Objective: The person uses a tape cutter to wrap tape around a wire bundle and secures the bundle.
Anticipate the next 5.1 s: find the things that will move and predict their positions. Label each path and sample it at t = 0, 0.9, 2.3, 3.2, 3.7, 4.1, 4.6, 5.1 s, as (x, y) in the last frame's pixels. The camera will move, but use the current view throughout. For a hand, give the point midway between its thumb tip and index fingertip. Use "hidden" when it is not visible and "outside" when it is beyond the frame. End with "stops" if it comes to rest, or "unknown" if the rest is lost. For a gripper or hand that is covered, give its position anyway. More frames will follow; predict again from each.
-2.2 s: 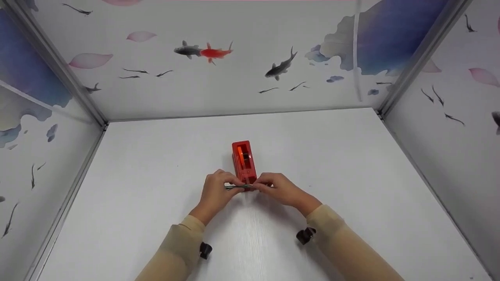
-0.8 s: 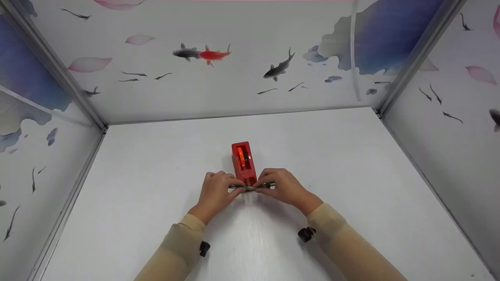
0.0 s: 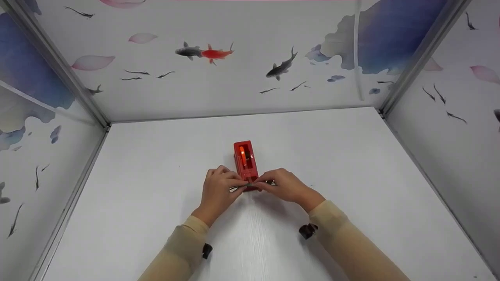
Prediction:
green and black wire bundle: (252, 185) (250, 186) (250, 187) (248, 188) (247, 188) (246, 190) (249, 195) (252, 187)
left hand: (251, 184) (249, 182) (252, 187) (253, 177) (254, 175) (253, 174) (253, 174) (254, 184)

